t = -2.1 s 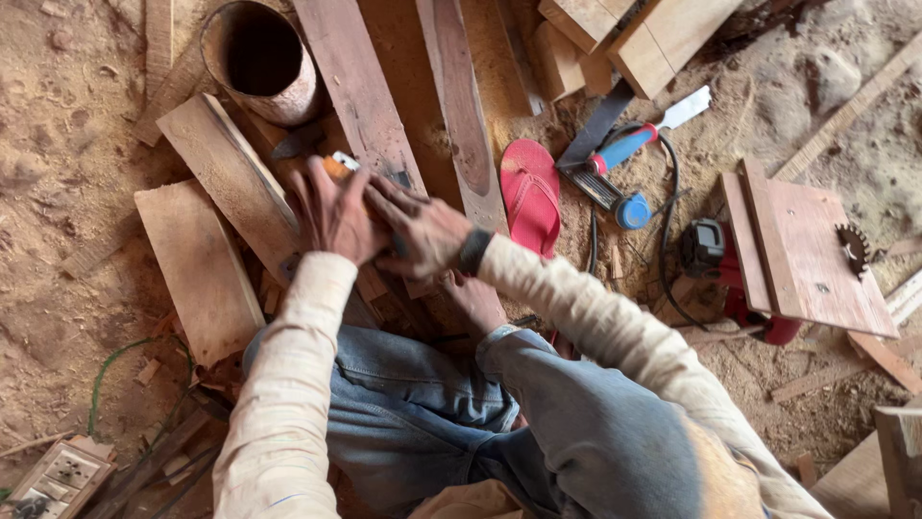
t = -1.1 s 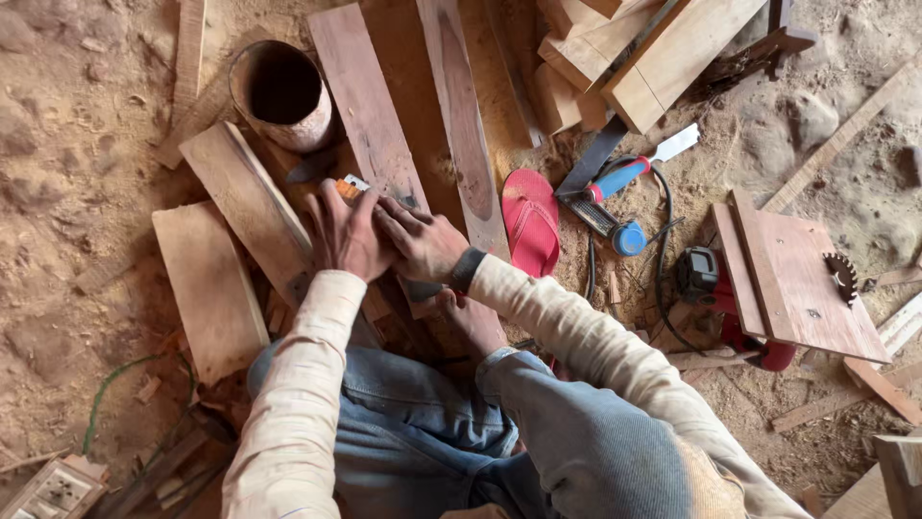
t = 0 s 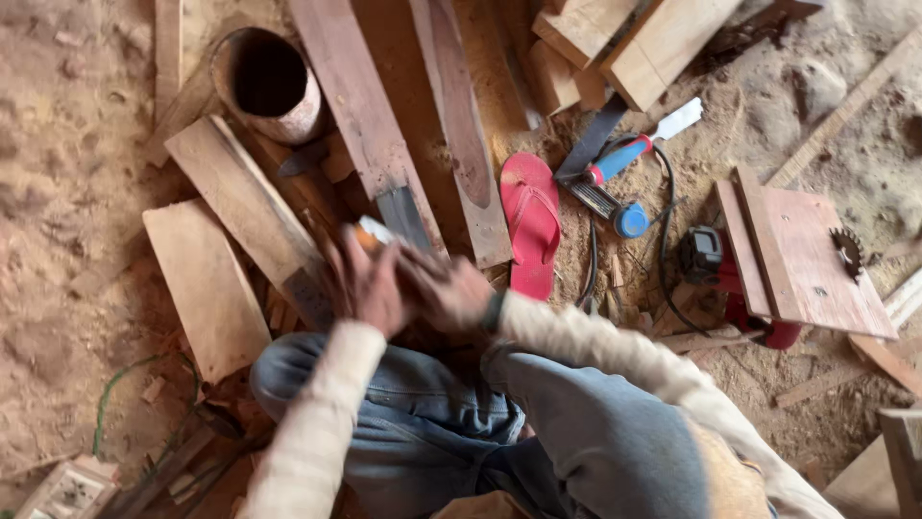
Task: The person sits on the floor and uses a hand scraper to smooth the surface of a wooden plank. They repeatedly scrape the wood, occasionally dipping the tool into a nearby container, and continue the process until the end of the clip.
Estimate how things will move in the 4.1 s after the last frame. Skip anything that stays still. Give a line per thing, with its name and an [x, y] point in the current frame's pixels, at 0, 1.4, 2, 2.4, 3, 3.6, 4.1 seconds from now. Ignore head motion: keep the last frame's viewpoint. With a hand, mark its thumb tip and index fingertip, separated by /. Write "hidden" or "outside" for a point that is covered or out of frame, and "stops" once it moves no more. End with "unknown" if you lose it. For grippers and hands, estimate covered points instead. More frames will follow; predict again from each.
orange wooden block with metal blade: [377, 251] [378, 256] [386, 270] [386, 268] [378, 246] [361, 209] [365, 202]
left hand: [406, 282]/[397, 245] [394, 259]/[398, 238] [415, 293]/[395, 251] [415, 292]/[403, 263] [393, 268]/[396, 229] [404, 254]/[378, 194] [410, 248]/[381, 188]
right hand: [414, 299]/[396, 252] [421, 307]/[398, 256] [419, 304]/[398, 259] [423, 307]/[407, 258] [423, 304]/[401, 243] [414, 256]/[389, 204] [413, 250]/[385, 200]

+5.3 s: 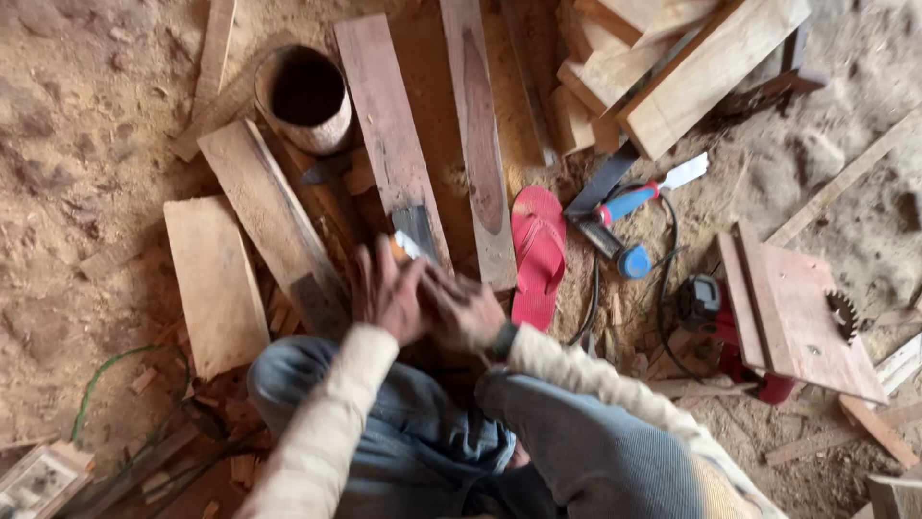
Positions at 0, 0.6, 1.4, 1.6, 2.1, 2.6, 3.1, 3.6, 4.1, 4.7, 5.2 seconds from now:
orange wooden block with metal blade: [409, 262] [422, 287] [418, 294] stops
left hand: [426, 297]/[425, 259] [450, 307]/[421, 252] [409, 305]/[355, 266] [389, 320]/[335, 286] [378, 323]/[328, 290] [383, 339]/[327, 305] [382, 327]/[328, 292] [384, 318]/[326, 283] [372, 294]/[318, 261] [380, 310]/[323, 271] [387, 298]/[340, 267]
right hand: [432, 318]/[425, 266] [449, 314]/[456, 267] [460, 309]/[453, 287] [459, 297]/[467, 274] [460, 298]/[459, 277] [471, 308]/[463, 289] [465, 296]/[473, 266] [471, 293]/[459, 270] [461, 265]/[470, 253] [463, 278]/[469, 252] [467, 248]/[481, 230]

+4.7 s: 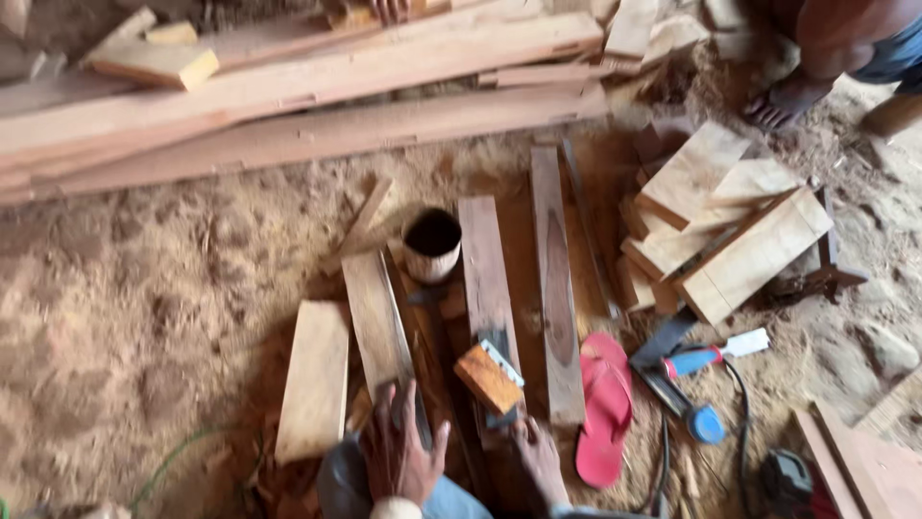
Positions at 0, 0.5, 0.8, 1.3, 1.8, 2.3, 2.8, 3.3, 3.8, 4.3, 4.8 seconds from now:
orange wooden block with metal blade: [490, 376] [490, 376] [490, 376] [490, 376] [490, 376] [474, 356] [487, 356] [493, 357] [501, 368] [490, 332] [501, 357]
left hand: [444, 422]/[407, 378] [447, 421]/[416, 383] [439, 403]/[404, 364] [456, 419]/[417, 374] [466, 423]/[427, 377] [498, 426]/[469, 363] [474, 392]/[481, 361] [493, 417]/[482, 374] [500, 452]/[494, 387] [491, 431]/[484, 367] [505, 434]/[493, 379]
right hand: [512, 424]/[518, 401] [518, 390]/[531, 380] [535, 392]/[543, 378] [515, 418]/[514, 392] [510, 423]/[518, 420] [500, 435]/[493, 380] [491, 442]/[487, 379] [486, 449]/[490, 376] [479, 472]/[488, 397] [480, 435]/[484, 383] [494, 434]/[496, 377]

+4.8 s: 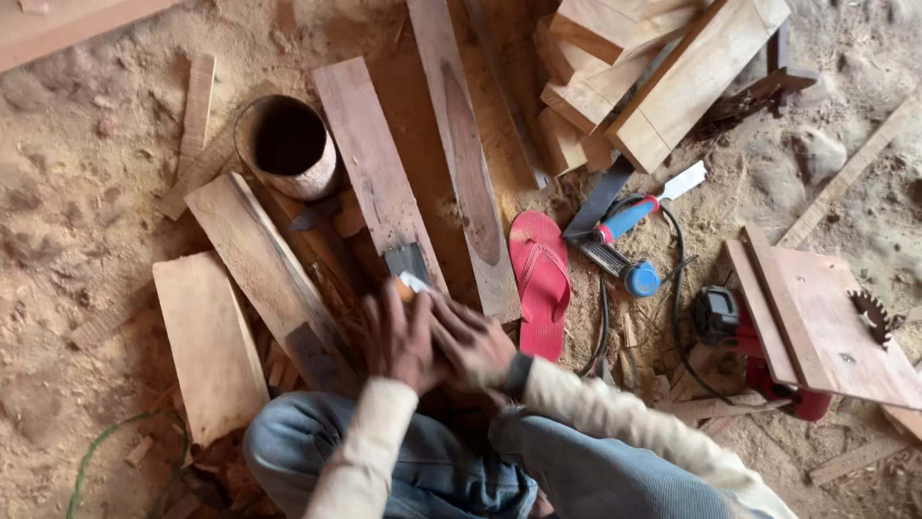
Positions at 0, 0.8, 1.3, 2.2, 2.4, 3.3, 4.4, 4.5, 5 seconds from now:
orange wooden block with metal blade: [415, 301] [399, 276] [415, 310] [418, 316] [396, 277] [394, 276] [406, 299] [392, 263] [394, 282]
left hand: [446, 345]/[421, 291] [445, 324]/[407, 259] [440, 333]/[414, 288] [441, 336]/[420, 283] [437, 316]/[410, 273] [433, 329]/[405, 278] [437, 331]/[408, 280] [427, 309]/[398, 262] [435, 340]/[401, 280]
right hand: [432, 354]/[421, 298] [426, 355]/[414, 290] [432, 350]/[415, 296] [428, 355]/[414, 293] [439, 367]/[418, 295] [433, 353]/[415, 298] [430, 354]/[409, 296] [429, 345]/[407, 282] [426, 352]/[404, 296]

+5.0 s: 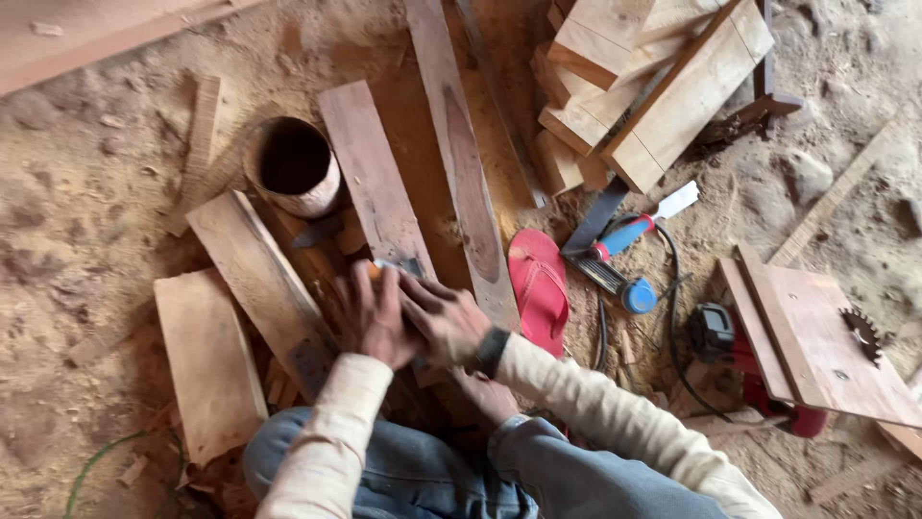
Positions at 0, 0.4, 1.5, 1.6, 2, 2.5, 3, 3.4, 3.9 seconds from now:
orange wooden block with metal blade: [392, 287] [391, 271] [384, 271] [346, 291] [318, 332] [286, 242] [366, 232] [378, 262] [348, 278]
dark gray sharpening stone: [411, 277] [411, 277] [411, 277] [411, 277] [381, 260] [419, 304] [421, 290] stops
left hand: [433, 345]/[400, 285] [422, 318]/[401, 275] [413, 300]/[382, 255] [378, 289]/[326, 267] [235, 359]/[318, 292] [264, 258]/[291, 210] [296, 204]/[361, 193] [309, 235]/[368, 224] [276, 260]/[342, 242]
right hand: [423, 358]/[403, 302] [431, 339]/[411, 289] [427, 323]/[407, 257] [434, 293]/[413, 227] [368, 257]/[369, 193] [405, 312]/[413, 240] [452, 238]/[454, 190] [395, 228]/[394, 222] [413, 280]/[408, 267]

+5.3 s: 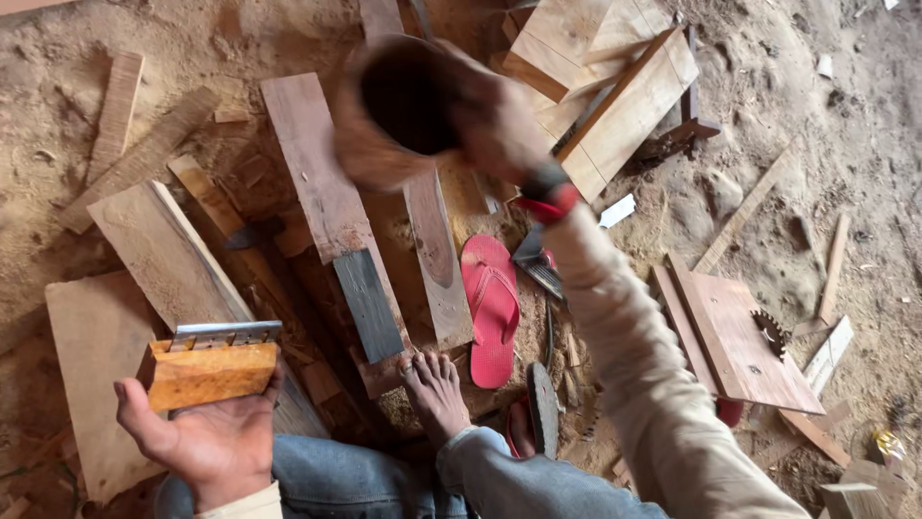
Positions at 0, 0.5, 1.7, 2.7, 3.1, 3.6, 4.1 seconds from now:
orange wooden block with metal blade: [210, 368] [233, 378] [249, 386] [282, 360] [288, 363] [295, 356] [298, 365]
round pale water can: [396, 112] [511, 185] [505, 189] [492, 195] stops
left hand: [117, 390]/[189, 333] [150, 396]/[209, 341] [167, 402]/[223, 350] [211, 377]/[258, 333] [219, 378]/[261, 337] [232, 376]/[251, 343] [229, 380]/[262, 339]
right hand: [460, 106]/[435, 44] [549, 190]/[545, 141] [538, 194]/[541, 149] [521, 201]/[530, 160] [491, 207]/[481, 198] [446, 239]/[407, 239] [397, 299]/[366, 284]

